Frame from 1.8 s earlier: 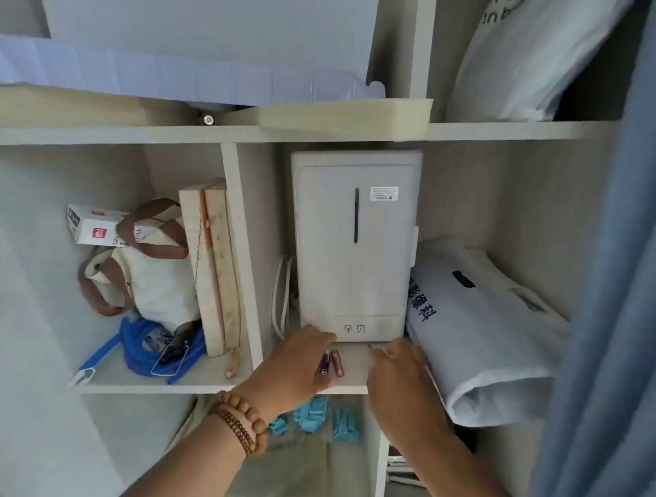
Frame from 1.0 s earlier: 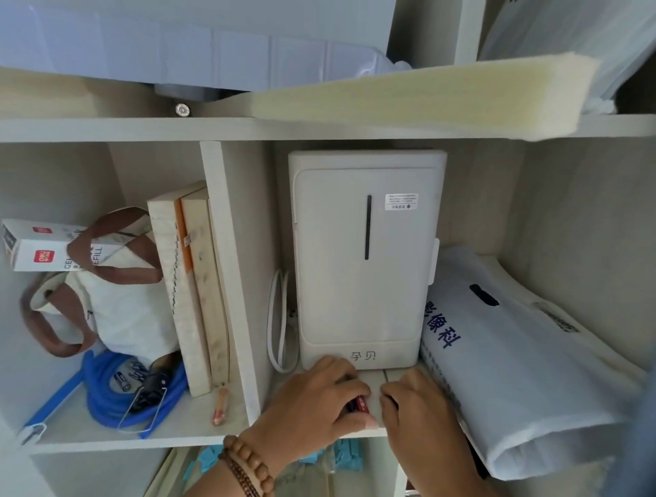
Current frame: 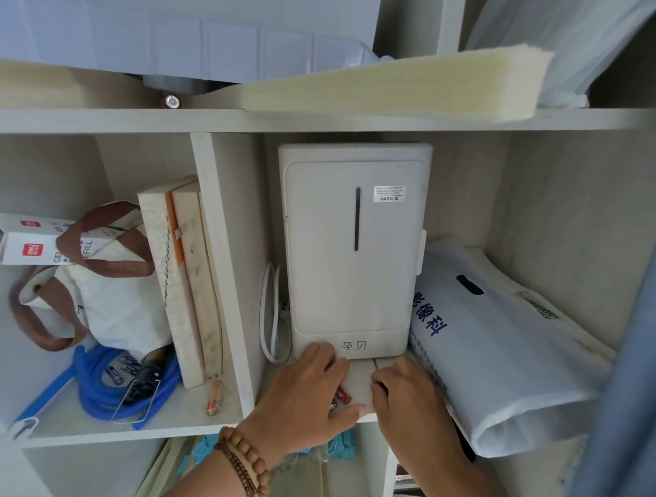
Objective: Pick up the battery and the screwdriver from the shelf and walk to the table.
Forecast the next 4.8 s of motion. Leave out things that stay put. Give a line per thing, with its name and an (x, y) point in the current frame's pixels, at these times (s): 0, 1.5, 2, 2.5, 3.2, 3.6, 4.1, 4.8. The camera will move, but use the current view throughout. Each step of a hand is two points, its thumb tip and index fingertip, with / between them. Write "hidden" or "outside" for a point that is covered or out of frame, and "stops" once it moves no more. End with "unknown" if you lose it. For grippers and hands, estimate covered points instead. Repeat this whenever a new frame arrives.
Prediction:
bunch of red and blue batteries: (340, 397) outside hidden hidden hidden hidden outside outside
small black-handled screwdriver: (379, 377) outside hidden hidden hidden hidden outside outside
left hand: (368, 405)/(342, 380) outside unknown
right hand: (377, 383)/(378, 399) outside unknown

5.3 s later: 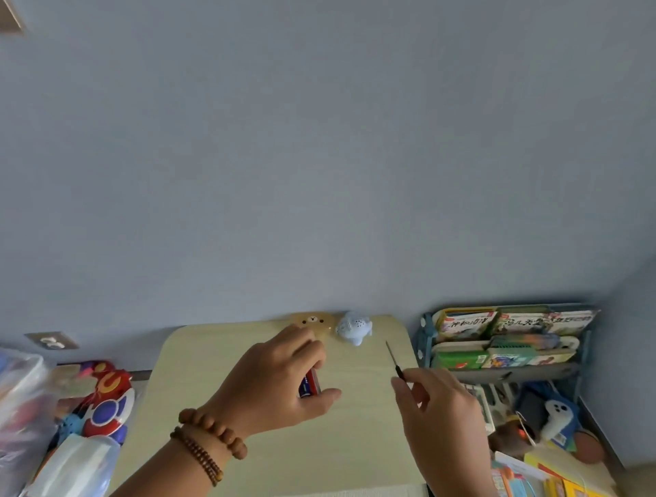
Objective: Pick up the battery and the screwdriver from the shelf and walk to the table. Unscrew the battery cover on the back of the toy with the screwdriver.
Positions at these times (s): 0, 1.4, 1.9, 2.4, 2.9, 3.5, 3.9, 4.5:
bunch of red and blue batteries: (309, 384) (318, 423) (315, 429) (315, 432) (313, 437) stops
small black-handled screwdriver: (400, 373) (356, 404) (359, 434) (358, 437) (359, 437) (355, 432) stops
light blue toy airplane: (354, 328) (354, 328) (354, 328) (354, 328) (354, 328) (354, 328) (353, 329) (353, 359)
left hand: (337, 394)/(311, 372) (334, 436)/(322, 416) (330, 444)/(328, 404) (332, 448)/(329, 414) (325, 449)/(325, 425) (325, 446)/(328, 423) (325, 444)/(330, 417) (326, 427)/(320, 382)
right hand: (395, 389)/(397, 389) (362, 409)/(364, 412) (360, 411)/(366, 410) (361, 412)/(367, 412) (361, 413)/(367, 412) (358, 407)/(366, 398) (350, 353)/(351, 316) (352, 367)/(355, 363)

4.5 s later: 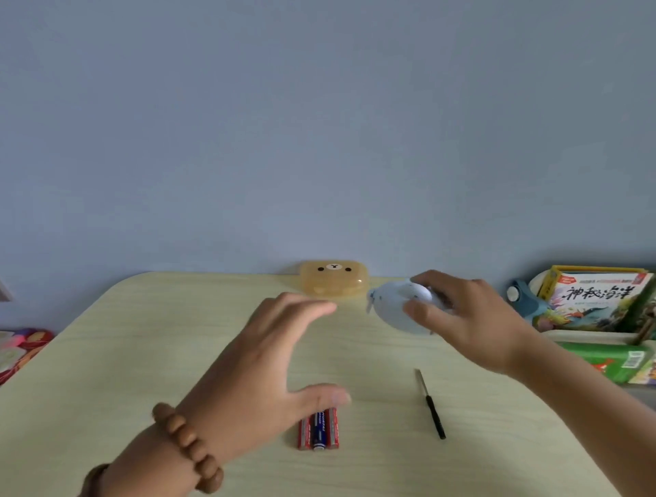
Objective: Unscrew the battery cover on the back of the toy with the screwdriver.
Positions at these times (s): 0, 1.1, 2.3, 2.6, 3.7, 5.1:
small black-handled screwdriver: (430, 405) (471, 415) (463, 391) (456, 385) (451, 395) (453, 397)
light blue toy airplane: (405, 306) (385, 404) (384, 411) stops
left hand: (352, 405)/(343, 307) (394, 436)/(390, 370) (394, 444)/(390, 374) (396, 445)/(387, 372) (398, 451)/(387, 376) (393, 453)/(383, 377)
right hand: (408, 299)/(412, 302) (458, 405)/(464, 419) (432, 370)/(458, 386) (426, 372)/(437, 371) (414, 371)/(458, 380) (419, 382)/(438, 379)

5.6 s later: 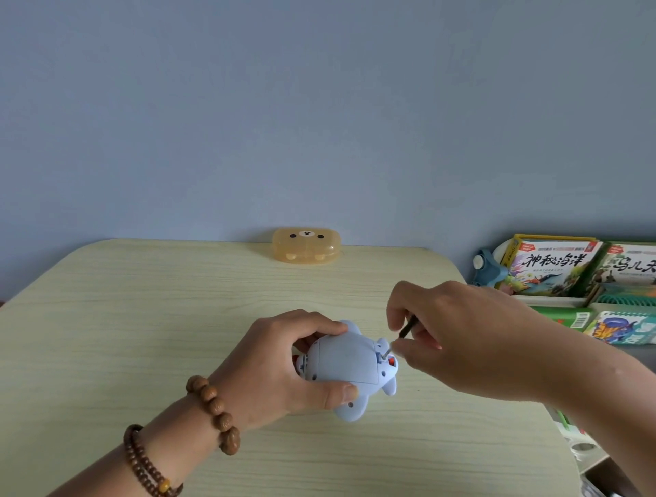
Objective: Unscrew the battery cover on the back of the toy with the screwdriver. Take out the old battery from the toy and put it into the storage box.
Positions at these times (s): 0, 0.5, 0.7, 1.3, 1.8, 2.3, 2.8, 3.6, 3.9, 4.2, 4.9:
small black-handled screwdriver: (403, 334) (401, 337) (402, 339) (418, 340) (435, 351) (435, 352) hidden hidden hidden hidden hidden
light blue toy airplane: (347, 367) (348, 367) (348, 367) (348, 368) (347, 367) (348, 367) (347, 368) (384, 351) (386, 351) (388, 353) (349, 367)
light blue battery cover: (346, 360) (347, 359) (348, 360) (348, 360) (345, 360) (345, 360) (345, 362) hidden hidden hidden (318, 313)
left hand: (352, 394)/(348, 330) (354, 396)/(348, 330) (354, 394)/(349, 330) (354, 395)/(349, 330) (351, 396)/(347, 332) (350, 397)/(347, 332) (358, 397)/(347, 328) (395, 343)/(363, 327) (391, 339)/(361, 323) (385, 335)/(363, 328) (358, 309)/(317, 298)
right hand: (384, 334)/(395, 326) (386, 328)/(404, 332) (376, 327)/(413, 335) (382, 337)/(399, 340) (423, 346)/(428, 358) (426, 345)/(436, 362) (365, 425)/(369, 319) (359, 414)/(349, 340) (357, 411)/(355, 354) (363, 400)/(356, 359) (354, 420)/(357, 335)

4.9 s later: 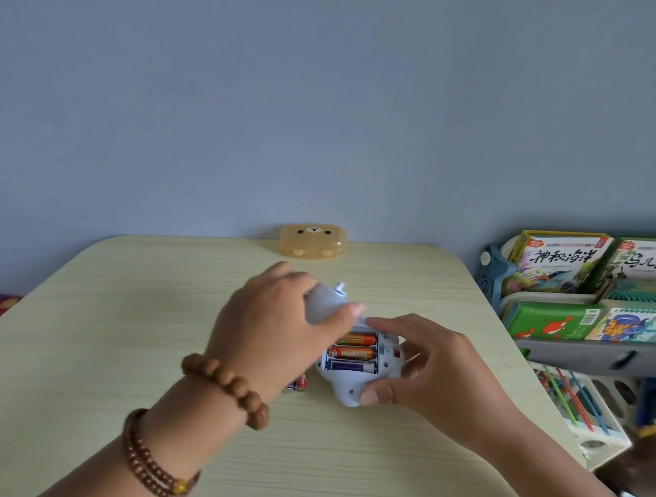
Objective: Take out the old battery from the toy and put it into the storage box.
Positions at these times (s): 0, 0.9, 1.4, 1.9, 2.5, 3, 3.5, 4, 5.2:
light blue battery cover: (326, 303) (247, 346) (239, 346) stops
left hand: (366, 301)/(325, 291) (283, 325)/(231, 322) (378, 331)/(380, 309) (380, 339)/(382, 321) (379, 336)/(376, 308) (376, 338)/(373, 320) (373, 336)/(373, 319) (372, 343)/(372, 318) (320, 276)/(301, 226)
right hand: (361, 410)/(364, 328) (361, 412)/(364, 328) (367, 410)/(364, 330) (369, 415)/(366, 331) (368, 411)/(363, 330) (362, 410)/(362, 332) (359, 406)/(362, 328) (378, 258)/(374, 241) (331, 259)/(316, 223)

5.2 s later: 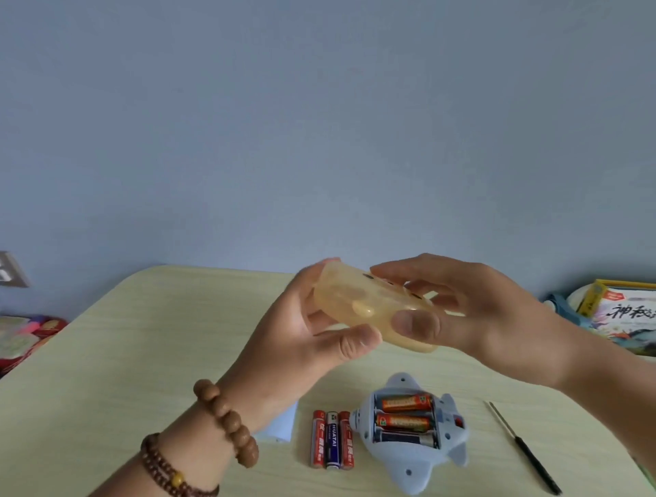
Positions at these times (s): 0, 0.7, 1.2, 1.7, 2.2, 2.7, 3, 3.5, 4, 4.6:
translucent yellow bear storage box: (375, 306) (396, 310) (387, 309) (381, 343) (401, 340) stops
orange battery: (406, 403) (406, 403) (406, 403) (406, 403) (406, 403) (415, 400) (368, 328) hidden hidden (360, 346)
left hand: (385, 343)/(353, 273) (396, 357)/(372, 286) (389, 339)/(365, 334) (384, 386)/(367, 356) (424, 384)/(409, 368) (443, 402)/(443, 394) (381, 301)/(383, 294) (368, 332)/(370, 337) (416, 363)/(414, 343) outside/(422, 388)
right hand: (396, 321)/(374, 274) (416, 259)/(401, 283) (400, 247)/(394, 262) (383, 289)/(374, 301) outside/(424, 369) (442, 482)/(437, 399) (435, 485)/(441, 400) (439, 488)/(439, 397) (440, 487)/(442, 400) (427, 443)/(430, 390)

